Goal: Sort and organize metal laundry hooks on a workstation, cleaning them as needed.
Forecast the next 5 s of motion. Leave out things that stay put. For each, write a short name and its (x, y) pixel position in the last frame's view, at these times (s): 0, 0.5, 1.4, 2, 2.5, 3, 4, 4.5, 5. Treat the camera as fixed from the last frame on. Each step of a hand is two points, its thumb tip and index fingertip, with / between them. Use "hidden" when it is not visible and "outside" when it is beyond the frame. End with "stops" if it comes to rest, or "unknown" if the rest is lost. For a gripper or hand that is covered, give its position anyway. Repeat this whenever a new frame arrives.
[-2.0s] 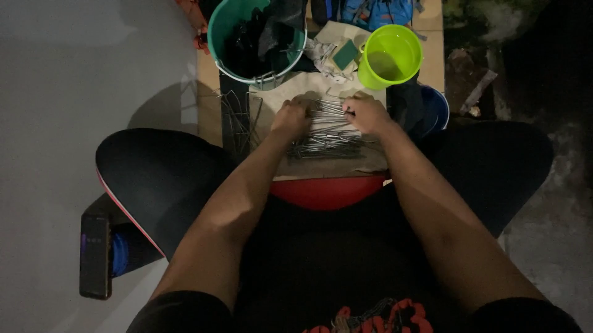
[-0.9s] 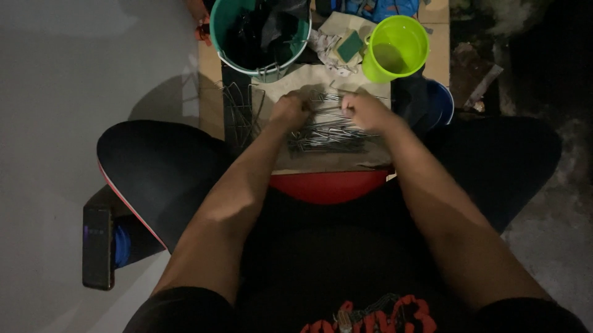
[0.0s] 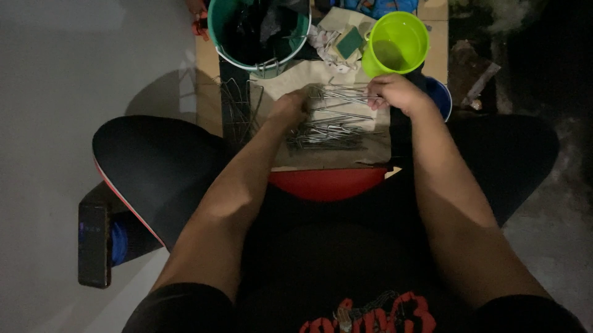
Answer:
thin metal hook: hidden hidden hidden hidden hidden hidden (351, 81) (363, 78) (359, 80)
left hand: (307, 113)/(305, 104) (299, 104)/(300, 104) (316, 140)/(315, 91) (311, 108)/(303, 90) (307, 104)/(303, 91) (311, 105)/(305, 90) (326, 77)/(327, 75) (335, 75)/(331, 70) (328, 76)/(327, 72)
right hand: (367, 89)/(363, 92) (365, 110)/(362, 108) (367, 95)/(367, 78) (365, 98)/(364, 96) (369, 98)/(367, 95) (360, 108)/(360, 103) (377, 83)/(378, 80) (400, 86)/(397, 84) (391, 86)/(389, 82)

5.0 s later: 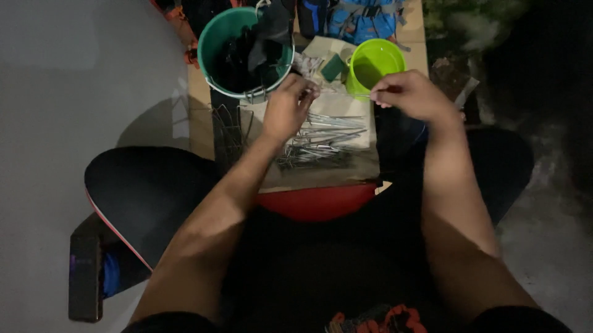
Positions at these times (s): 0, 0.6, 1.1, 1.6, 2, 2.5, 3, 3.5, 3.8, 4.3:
thin metal hook: (344, 93) (326, 109) hidden hidden hidden hidden hidden hidden hidden hidden
thin metal hook: hidden hidden hidden hidden hidden hidden (324, 113) (331, 104) (342, 95) (342, 91)
left hand: (315, 91)/(314, 88) (292, 128)/(291, 122) (306, 158)/(311, 117) (306, 151)/(309, 117) (310, 141)/(306, 112) (310, 140)/(305, 109) (311, 127)/(313, 119) (316, 125)/(320, 125) (315, 101)/(321, 98) (315, 100)/(315, 85)
right hand: (373, 98)/(371, 94) (350, 112)/(346, 114) (335, 150)/(333, 115) (343, 128)/(342, 117) (338, 135)/(340, 128) (335, 133)/(341, 133) (343, 113)/(342, 112) (354, 100)/(354, 90) (371, 90)/(369, 83) (369, 92)/(369, 82)

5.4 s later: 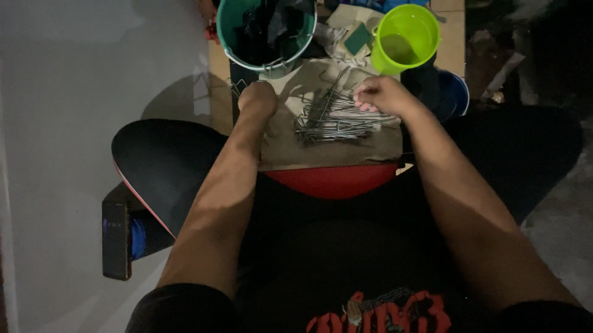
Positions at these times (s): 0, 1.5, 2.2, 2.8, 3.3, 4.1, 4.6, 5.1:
bunch of metal hooks: (337, 119) (337, 119) (339, 131) (332, 133) stops
thin metal hook: (259, 104) (240, 91) hidden hidden hidden hidden hidden hidden
thin metal hook: hidden hidden hidden hidden (349, 113) (355, 69) (354, 72) (351, 76)
left hand: (265, 102)/(263, 104) (251, 110)/(235, 86) (319, 116)/(325, 109) (305, 118)/(301, 109) (317, 127)/(323, 116) (320, 74)/(324, 67) (317, 68)/(322, 70) (317, 72)/(323, 88)
right hand: (357, 97)/(354, 95) (349, 113)/(358, 79) (349, 119)/(350, 113) (374, 111)/(369, 105) (381, 110)/(379, 111) (393, 70)/(386, 61) (393, 67)/(385, 64) (389, 62)/(384, 69)

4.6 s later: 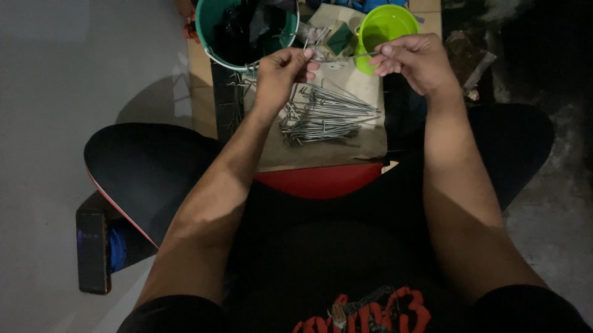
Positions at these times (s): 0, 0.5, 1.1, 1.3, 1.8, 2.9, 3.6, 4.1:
thin metal hook: (346, 57) (343, 61) (340, 60) (329, 66) (244, 95) hidden hidden hidden
left hand: (310, 53)/(314, 55) (310, 57)/(315, 74) (304, 60)/(310, 88) (302, 62)/(306, 89) (249, 95)/(249, 101) (304, 104)/(308, 104) (308, 108)/(309, 103) (323, 100)/(321, 86)
right hand: (384, 51)/(376, 49) (380, 47)/(375, 54) (371, 50)/(372, 67) (359, 66)/(362, 78) (347, 90)/(350, 92) (334, 115)/(334, 113) (340, 108)/(339, 105) (341, 85)/(337, 68)

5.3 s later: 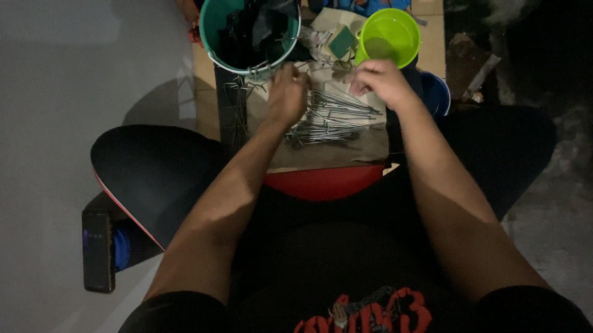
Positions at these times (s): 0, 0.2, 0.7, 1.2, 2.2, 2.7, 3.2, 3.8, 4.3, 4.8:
thin metal hook: (308, 83) (292, 90) (244, 88) (240, 87) hidden hidden hidden hidden hidden hidden
thin metal hook: hidden hidden hidden hidden (324, 85) (322, 95) (234, 88) hidden hidden hidden
thin metal hook: hidden hidden (289, 69) (289, 69) (289, 69) (289, 69) (289, 69) (289, 69) (289, 75) (295, 82)
left hand: (302, 74)/(307, 83) (299, 93)/(302, 97) (262, 104)/(260, 106) (270, 101)/(254, 98) (318, 92)/(311, 78) (305, 79)/(308, 83) (247, 98)/(244, 102) (271, 100)/(266, 93) (273, 98)/(272, 102) (286, 93)/(289, 92)
right hand: (354, 77)/(349, 79) (335, 121)/(332, 119) (339, 103)/(336, 102) (335, 102)/(335, 99) (338, 96)/(337, 90) (352, 81)/(345, 81) (360, 94)/(360, 92) (364, 97)/(363, 93) (360, 101)/(361, 95) (362, 96)/(362, 91)

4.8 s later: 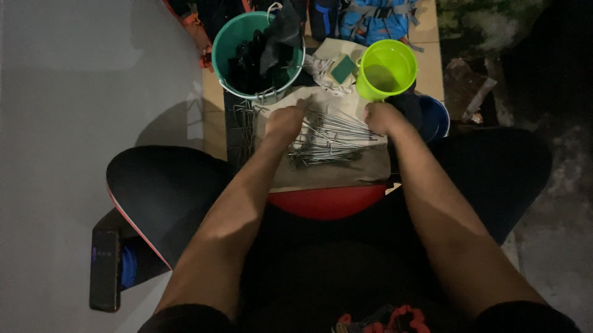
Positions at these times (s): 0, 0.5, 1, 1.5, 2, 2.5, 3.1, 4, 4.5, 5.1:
bunch of metal hooks: (331, 141) (331, 139) (329, 140) (329, 142) (330, 145) (339, 142) (324, 141) (329, 148) (324, 139) (320, 136)
left hand: (293, 115)/(297, 114) (306, 123)/(299, 110) (307, 129)/(310, 116) (305, 122)/(300, 119) (304, 119)/(301, 106) (312, 131)/(309, 117) (294, 132)/(290, 133) (330, 133)/(327, 125) (302, 139)/(299, 121) (307, 137)/(301, 129)
right hand: (365, 118)/(366, 113) (365, 119)/(363, 107) (348, 128)/(345, 114) (348, 129)/(345, 117) (350, 126)/(350, 127) (349, 121)/(349, 115) (339, 133)/(337, 125) (323, 127)/(326, 112) (340, 152)/(343, 117) (338, 158)/(341, 125)

